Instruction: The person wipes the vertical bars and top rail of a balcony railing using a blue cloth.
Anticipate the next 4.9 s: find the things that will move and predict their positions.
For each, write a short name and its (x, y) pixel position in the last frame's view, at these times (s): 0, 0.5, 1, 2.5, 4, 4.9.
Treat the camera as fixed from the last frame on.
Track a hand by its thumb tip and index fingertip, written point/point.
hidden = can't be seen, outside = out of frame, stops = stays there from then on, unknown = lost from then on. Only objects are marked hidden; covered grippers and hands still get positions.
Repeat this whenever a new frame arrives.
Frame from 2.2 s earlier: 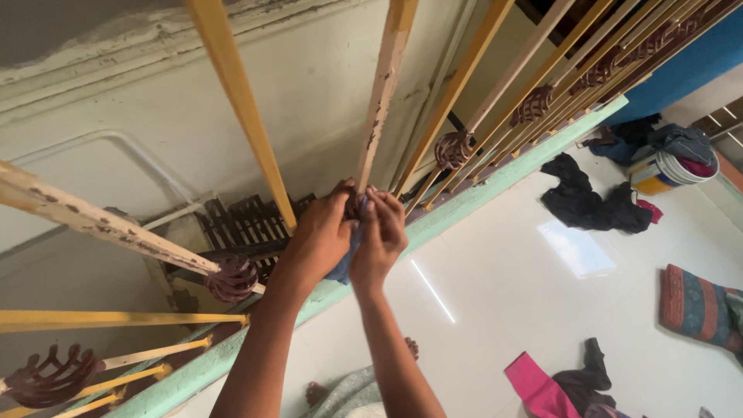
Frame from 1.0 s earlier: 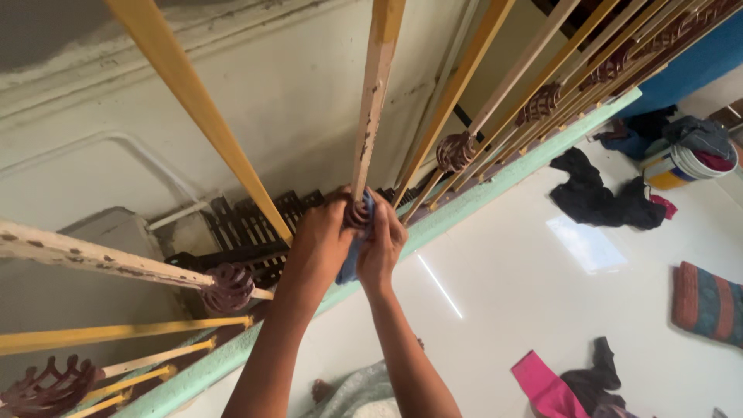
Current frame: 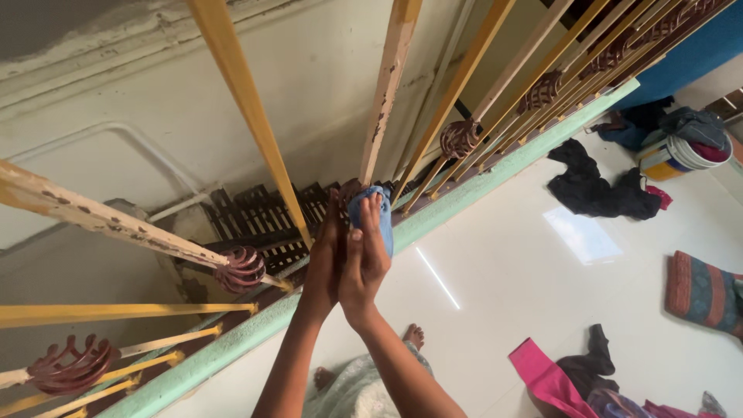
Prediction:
blue cloth: (373, 218) (363, 226) (366, 231) (352, 239) (356, 239) (364, 237)
left hand: (353, 233)/(334, 194) (334, 252)/(330, 221) (327, 207)/(289, 194) (303, 200)/(315, 196) (305, 204)/(318, 201) (304, 203)/(317, 203)
right hand: (361, 228)/(366, 201) (351, 217)/(346, 198) (348, 212)/(343, 208) (379, 171)/(361, 183) (369, 161)/(370, 191) (362, 156)/(322, 191)

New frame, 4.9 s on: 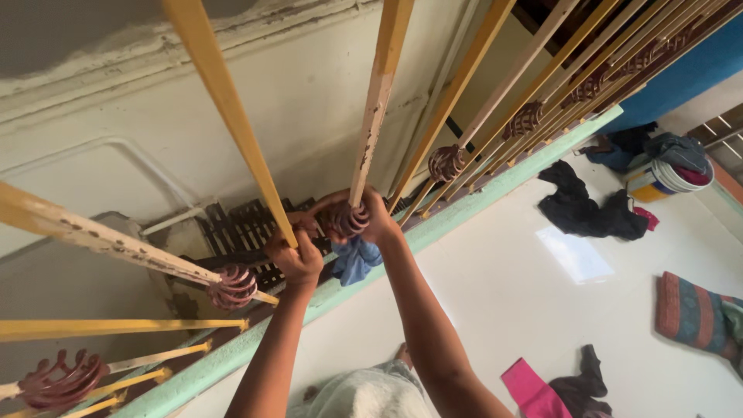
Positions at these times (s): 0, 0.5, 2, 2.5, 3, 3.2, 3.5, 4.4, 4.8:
blue cloth: (355, 257) (337, 256) (346, 270) (355, 264) (330, 264) (333, 274) (332, 285) (340, 290) (345, 279)
left hand: (296, 224)/(308, 224) (294, 227)/(303, 221) (293, 234)/(293, 227) (289, 232)/(291, 223) (290, 228)/(296, 226) (295, 229)/(298, 227) (295, 230)/(299, 226) (297, 218)/(301, 216) (301, 228)/(303, 224)
right hand: (353, 178)/(314, 211) (385, 193)/(337, 199) (324, 225)/(313, 211) (311, 220)/(345, 209) (323, 216)/(330, 220) (326, 231)/(330, 232) (321, 236)/(324, 230) (330, 255)/(330, 248) (357, 240)/(349, 239)

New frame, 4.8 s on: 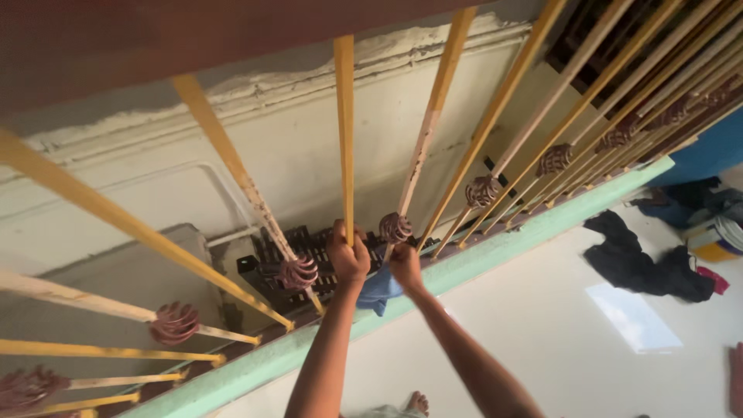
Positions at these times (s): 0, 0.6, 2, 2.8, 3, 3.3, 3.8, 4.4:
blue cloth: (378, 289) (422, 293) (353, 255) (287, 215) (285, 192) (294, 198) (296, 224) (300, 183)
left hand: (352, 232)/(355, 229) (399, 260)/(350, 217) (236, 193)/(230, 185) (176, 130)/(188, 113) (178, 129)/(192, 114) (188, 122)/(190, 111) (193, 118)/(185, 116) (217, 184)/(225, 183)
right hand: (393, 256)/(386, 254) (422, 249)/(399, 241) (354, 144)/(358, 116) (306, 109)/(306, 71) (312, 67)/(324, 12) (315, 82)/(313, 74) (313, 112)/(308, 89) (309, 55)/(309, 22)

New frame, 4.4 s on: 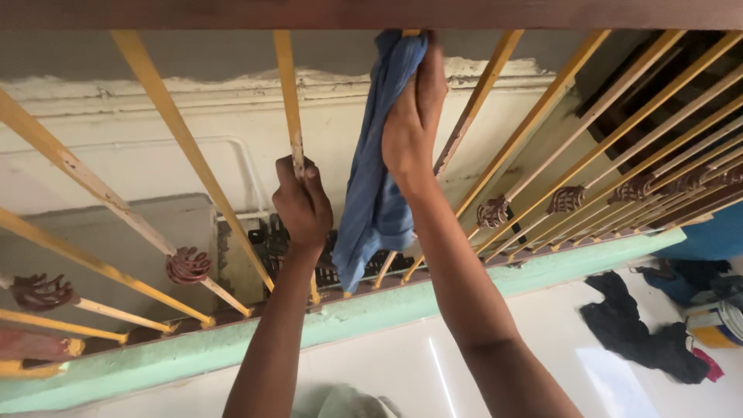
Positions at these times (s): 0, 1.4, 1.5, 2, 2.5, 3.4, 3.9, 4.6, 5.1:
blue cloth: (374, 174) (369, 193) (377, 175) (385, 166) (388, 176) (388, 176) (380, 185) (381, 183) (369, 188)
left hand: (306, 164)/(308, 164) (313, 171)/(307, 173) (314, 171)/(308, 172) (313, 168)/(308, 170) (313, 170)/(311, 174) (316, 175)/(313, 179) (313, 178)/(312, 179) stops
right hand: (405, 77)/(410, 53) (395, 87)/(387, 79) (407, 58)/(399, 55) (422, 62)/(398, 70) (410, 66)/(399, 87) (419, 67)/(410, 98) (404, 89)/(391, 100) (402, 93)/(382, 110) (404, 102)/(383, 109)

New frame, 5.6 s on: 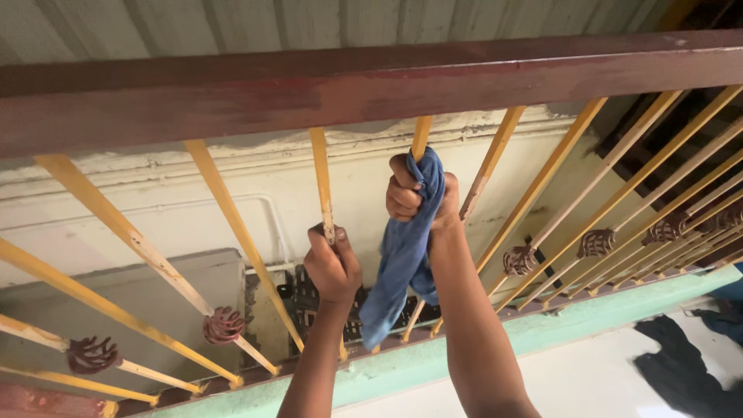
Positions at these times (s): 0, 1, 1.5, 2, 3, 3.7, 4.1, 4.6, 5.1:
blue cloth: (402, 246) (387, 275) (385, 292) (392, 304) (394, 318) (385, 321) (375, 328) (386, 335) (377, 341)
left hand: (338, 229)/(336, 231) (341, 234)/(335, 233) (345, 255)/(329, 252) (356, 267)/(343, 273) (389, 286)/(338, 272) (385, 287)/(339, 272) (387, 281)/(342, 269) (366, 273)/(345, 266) (357, 274)/(342, 263)
right hand: (425, 165)/(420, 183) (413, 202)/(398, 210) (399, 221)/(386, 225) (404, 253)/(393, 254) (393, 271)/(384, 260) (389, 278)/(381, 274) (385, 297)/(379, 286) (388, 308)/(380, 307) (379, 330)/(384, 319)

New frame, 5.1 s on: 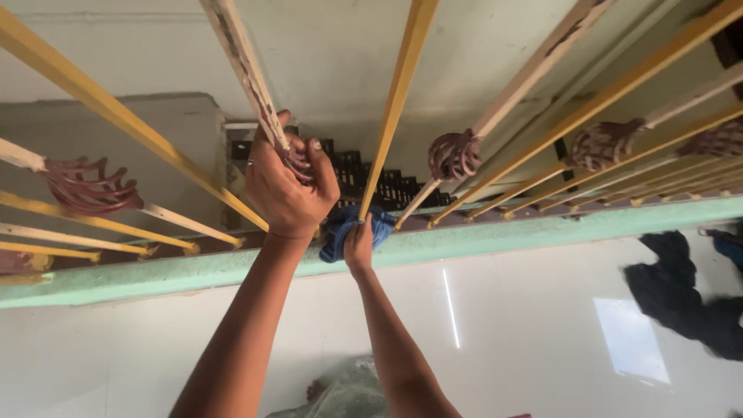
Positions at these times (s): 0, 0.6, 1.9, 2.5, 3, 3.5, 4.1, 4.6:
blue cloth: (352, 233) (359, 231) outside outside outside (279, 34) (345, 4) outside
left hand: (308, 140)/(279, 116) (313, 143)/(283, 119) (312, 148)/(279, 128) (334, 135)/(294, 86) outside (197, 9)/outside outside (178, 6)/outside

